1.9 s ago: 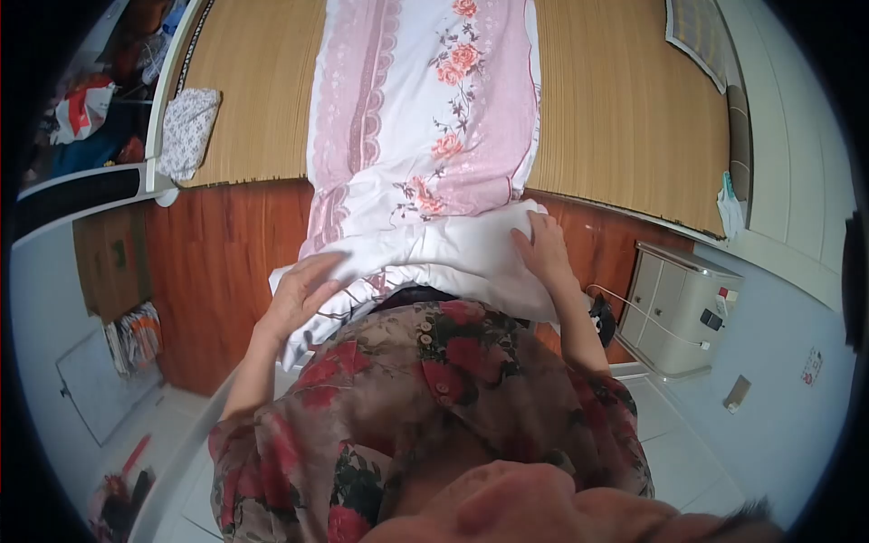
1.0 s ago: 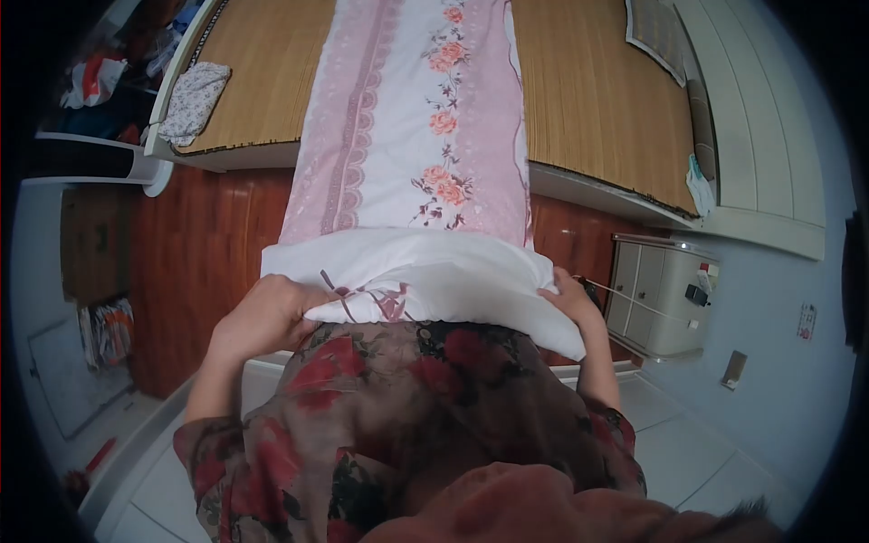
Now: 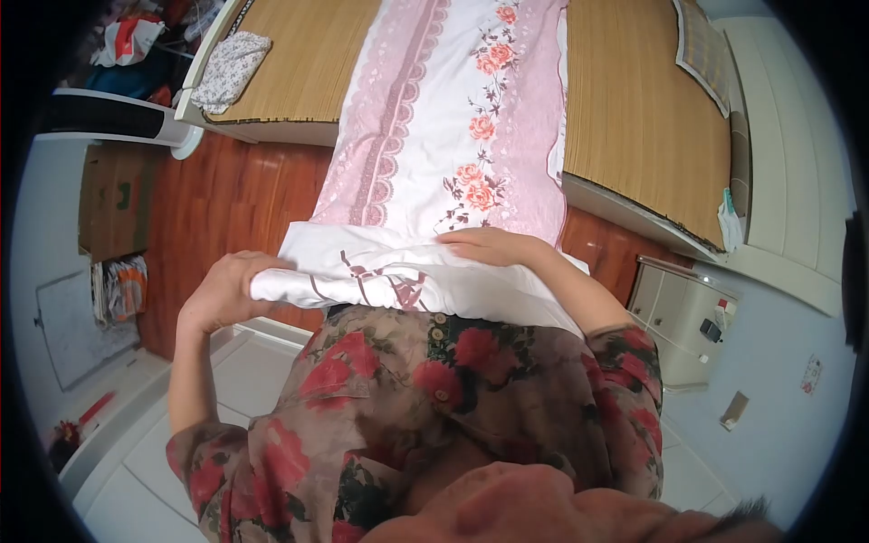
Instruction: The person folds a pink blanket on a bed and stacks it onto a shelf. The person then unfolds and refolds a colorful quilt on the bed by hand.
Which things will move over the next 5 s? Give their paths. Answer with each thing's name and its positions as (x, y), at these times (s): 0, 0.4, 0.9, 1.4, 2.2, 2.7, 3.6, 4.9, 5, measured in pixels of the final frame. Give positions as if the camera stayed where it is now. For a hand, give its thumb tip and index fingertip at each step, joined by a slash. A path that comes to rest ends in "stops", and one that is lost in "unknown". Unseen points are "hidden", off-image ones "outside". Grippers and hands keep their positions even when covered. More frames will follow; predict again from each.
pink and white floral blanket: (445, 176) (442, 185) (453, 166) (451, 138) (478, 150) (468, 145) (460, 179) (453, 169) (454, 174)
left hand: (276, 307)/(288, 271) (303, 302)/(293, 243) (295, 239)/(300, 217) (315, 171)/(323, 180) (354, 194)/(349, 195) (310, 116)/(318, 141) (380, 185)/(366, 156) (294, 230)/(304, 211) (281, 215)/(290, 199)
right hand: (458, 253)/(442, 241) (588, 308)/(586, 278) (576, 274)/(584, 249) (562, 200)/(557, 202) (616, 236)/(614, 238) (626, 237)/(623, 232) (458, 201)/(468, 178) (573, 274)/(577, 251) (593, 273)/(592, 250)

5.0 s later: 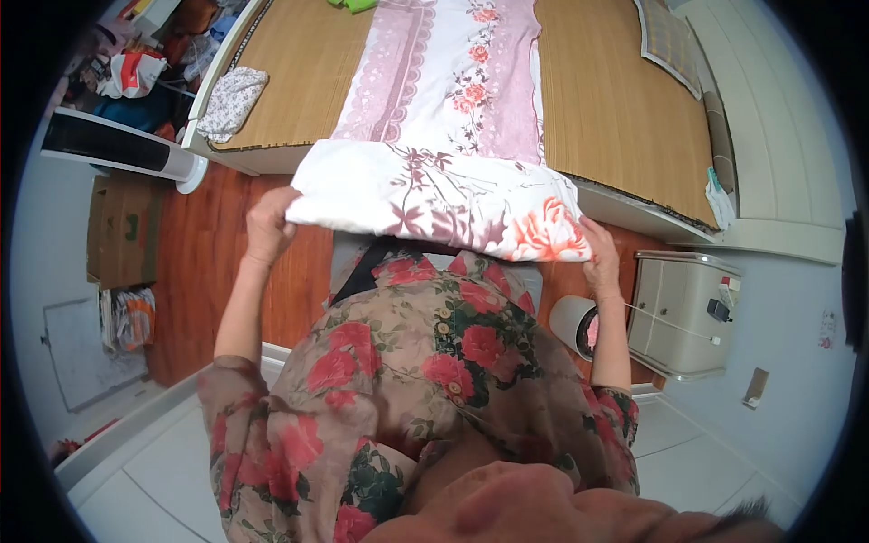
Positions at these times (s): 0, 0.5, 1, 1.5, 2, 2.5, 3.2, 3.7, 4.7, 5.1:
pink and white floral blanket: (441, 163) (436, 167) (442, 152) (446, 154) (446, 154) (443, 153) (442, 151) (448, 155) (442, 144) (442, 146)
left hand: (288, 212)/(297, 196) (233, 194)/(247, 181) (317, 171)/(312, 169) (326, 145)/(311, 147) (313, 147)/(307, 160) (315, 144)/(306, 151) (375, 179)/(367, 164) (376, 179)/(370, 175) (326, 239)/(322, 205) (313, 215)/(326, 190)
right hand: (585, 248)/(579, 225) (642, 252)/(637, 233) (553, 196)/(575, 185) (550, 183)/(565, 190) (570, 174)/(568, 186) (563, 173)/(570, 175) (496, 185)/(508, 174) (529, 179)/(533, 178) (540, 253)/(547, 214) (551, 240)/(548, 209)

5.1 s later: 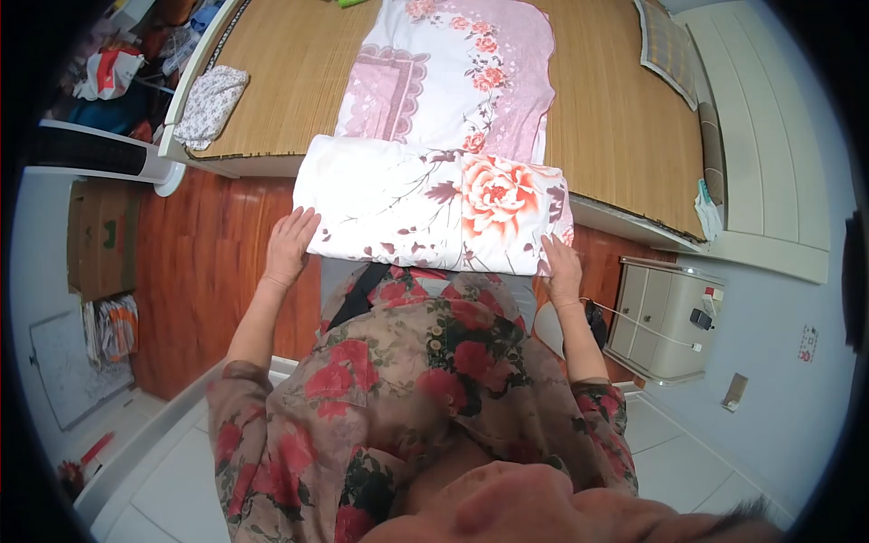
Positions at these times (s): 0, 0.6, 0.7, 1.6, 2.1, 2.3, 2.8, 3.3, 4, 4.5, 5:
pink and white floral blanket: (441, 170) (428, 220) (431, 195) (431, 169) (432, 167) (432, 176) stops
left hand: (303, 241)/(316, 216) (210, 247)/(228, 217) (270, 157)/(277, 144) (302, 216)/(294, 219) (280, 177)/(285, 197) (256, 180)/(264, 204) (372, 243)/(372, 222) (396, 254)/(392, 252) (311, 218)/(296, 214) (298, 195)/(290, 208) (283, 254)/(261, 227)
right hand: (547, 266)/(546, 237) (637, 299)/(629, 273) (612, 208)/(613, 191) (557, 229)/(559, 230) (558, 199)/(561, 207) (591, 208)/(586, 219) (567, 214)/(565, 226) (565, 218)/(563, 226) (563, 218)/(561, 226) (562, 220)/(561, 228) (555, 256)/(575, 235)

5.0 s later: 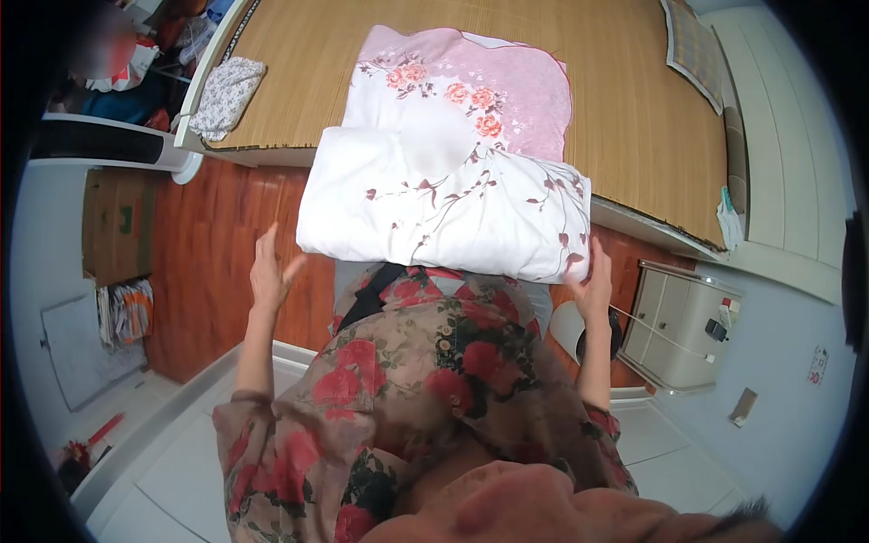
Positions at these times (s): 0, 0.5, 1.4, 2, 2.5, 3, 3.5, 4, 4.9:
pink and white floral blanket: (451, 170) (453, 166) (467, 108) (455, 117) (455, 117) (461, 109) (449, 112) (453, 117) (468, 127)
left hand: (299, 253)/(278, 226) (321, 242)/(330, 215) (342, 21)/(334, 21) (399, 90)/(381, 68) (390, 83)/(363, 66) (363, 83)/(331, 70) (343, 122)/(337, 119) (388, 153)/(390, 151) (424, 179)/(429, 188)
right hand: (575, 266)/(596, 245) (562, 272)/(569, 245) (613, 84)/(616, 86) (413, 86)/(413, 63) (530, 73)/(543, 63) (575, 160)/(574, 162) (509, 148)/(530, 150) (459, 156)/(443, 158) (469, 192)/(470, 181)

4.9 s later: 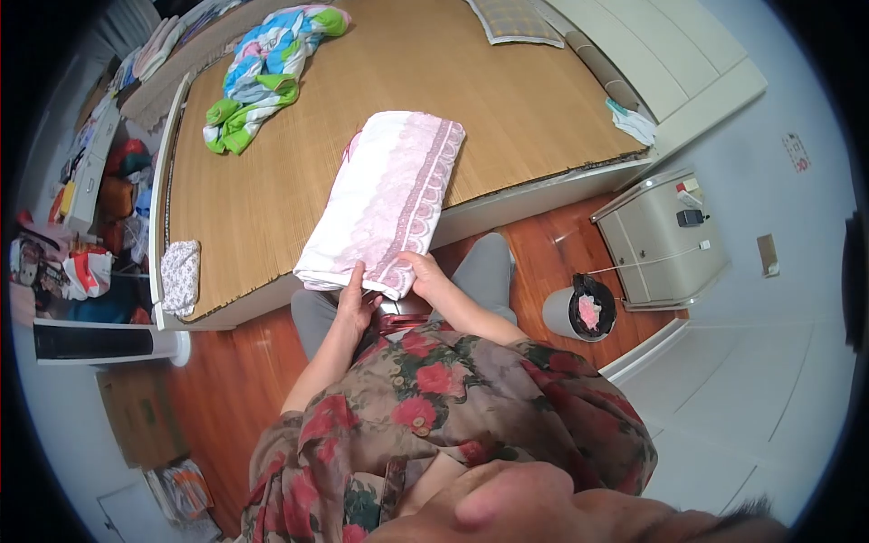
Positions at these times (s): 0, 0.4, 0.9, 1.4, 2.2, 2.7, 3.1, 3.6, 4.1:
pink and white floral blanket: (383, 204) (402, 201) (405, 188) (418, 176) (431, 203) (422, 185) (350, 169) (283, 224) (228, 331)
left hand: (359, 263)/(370, 268) (330, 250)/(346, 252) (349, 243)/(352, 243) (405, 244)/(405, 246) (377, 154)/(360, 171) (317, 148)/(328, 157) (217, 155)/(232, 159) (164, 274)/(181, 271) (140, 423)/(141, 418)
right hand: (399, 254)/(397, 245) (434, 240)/(427, 235) (439, 234)/(437, 235) (449, 213)/(448, 214) (454, 222)/(458, 225) (428, 132)/(438, 138) (321, 72)/(342, 78) (234, 75)/(248, 80) (114, 282)/(131, 269)

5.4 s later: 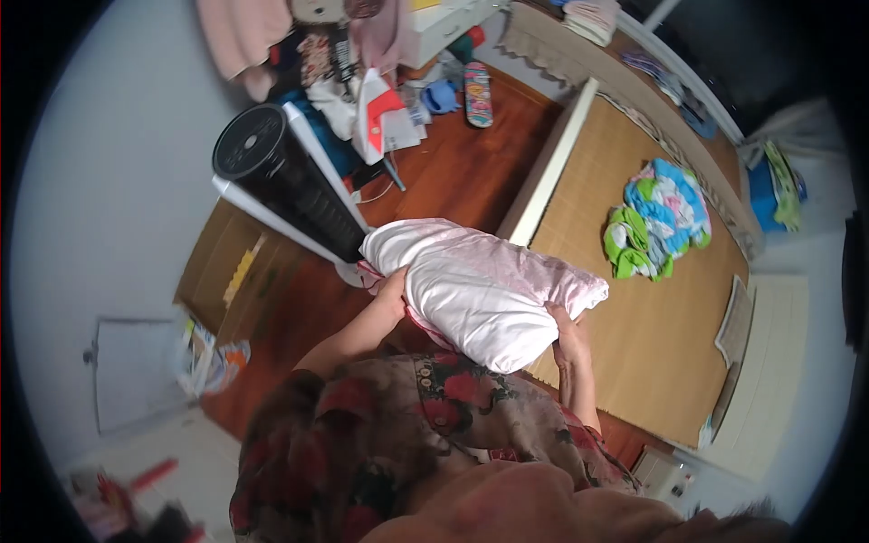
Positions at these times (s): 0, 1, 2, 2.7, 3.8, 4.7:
pink and white floral blanket: (478, 288) (542, 73) (617, 17) outside outside (632, 6)
left hand: (412, 263)/(419, 266) (484, 112)/(488, 121) (577, 52)/(577, 57) outside (602, 8)/(606, 5) (623, 88)/(637, 95)
right hand: (552, 305)/(556, 289) (586, 138)/(589, 139) (652, 67)/(651, 70) (698, 12)/(700, 17) (599, 39)/(599, 42) (616, 107)/(616, 112)

